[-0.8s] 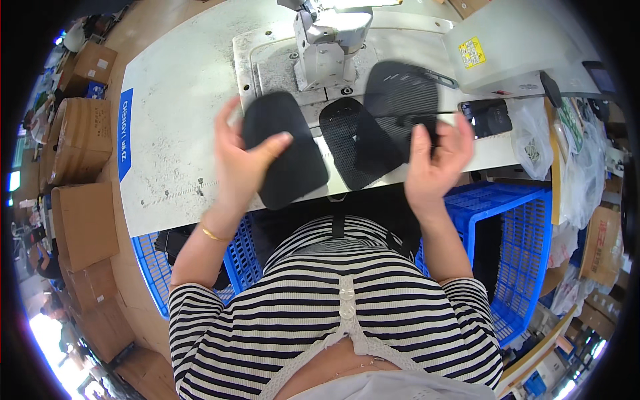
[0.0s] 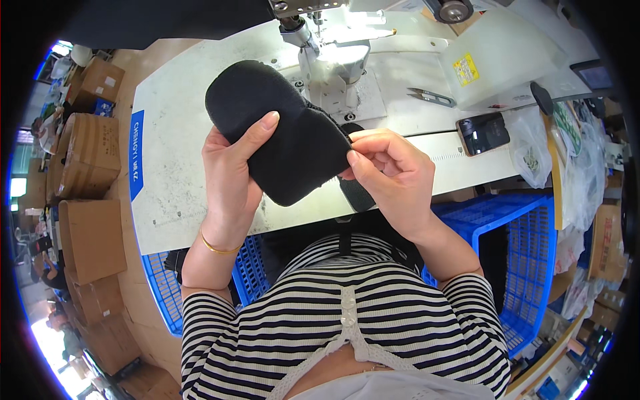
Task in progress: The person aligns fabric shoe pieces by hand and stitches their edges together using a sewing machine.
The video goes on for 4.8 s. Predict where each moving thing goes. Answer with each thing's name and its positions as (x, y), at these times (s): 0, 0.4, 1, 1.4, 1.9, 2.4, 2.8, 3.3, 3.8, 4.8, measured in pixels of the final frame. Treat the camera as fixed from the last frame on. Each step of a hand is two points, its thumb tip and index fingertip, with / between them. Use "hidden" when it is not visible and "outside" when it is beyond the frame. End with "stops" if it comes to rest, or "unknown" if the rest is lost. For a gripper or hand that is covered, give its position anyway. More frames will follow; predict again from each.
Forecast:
black fabric shoe piece: (277, 133) (281, 92) (281, 73) (298, 70) (285, 61) (270, 51) (264, 42) (287, 73) (282, 86) (257, 60)
left hand: (269, 117)/(260, 101) (273, 60)/(268, 52) (279, 43)/(276, 34) (296, 106)/(298, 78) (285, 112)/(303, 88) (289, 92)/(302, 67) (295, 90)/(306, 58) (275, 96)/(299, 70) (292, 129)/(305, 116) (290, 102)/(306, 80)
right hand: (351, 158)/(347, 150) (344, 108)/(327, 114) (335, 86)/(323, 102) (336, 97)/(313, 87) (316, 116)/(290, 91) (307, 114)/(300, 71) (301, 115)/(298, 62) (309, 116)/(301, 76) (328, 130)/(310, 136) (331, 88)/(316, 105)

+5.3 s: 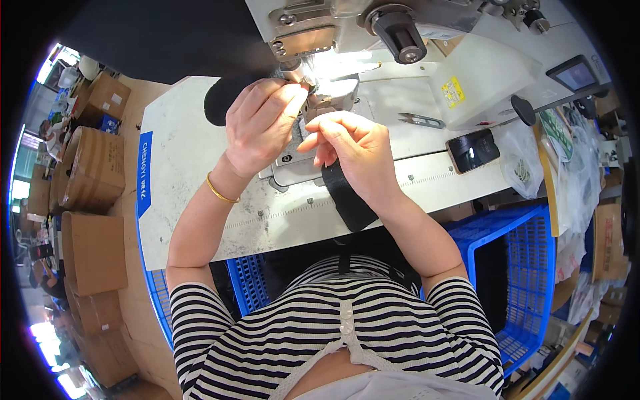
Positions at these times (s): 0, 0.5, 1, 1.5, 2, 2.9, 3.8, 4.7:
black fabric shoe piece: (228, 96) (284, 92) (269, 101) (284, 122) (270, 93) (288, 102) (279, 209) hidden
left hand: (292, 108)/(301, 91) (263, 105)/(275, 77) (272, 129)/(294, 105) (293, 165)/(306, 139) (302, 134)/(314, 111) (298, 118)/(304, 91) (260, 228)/(254, 212) (290, 41)/(300, 37)
right hand: (323, 123)/(309, 130) (318, 132)/(305, 140) (287, 131)/(288, 138) (316, 135)/(313, 150) (318, 122)/(308, 136) (325, 115)/(303, 121) (319, 199)/(311, 185) (389, 218)/(381, 207)

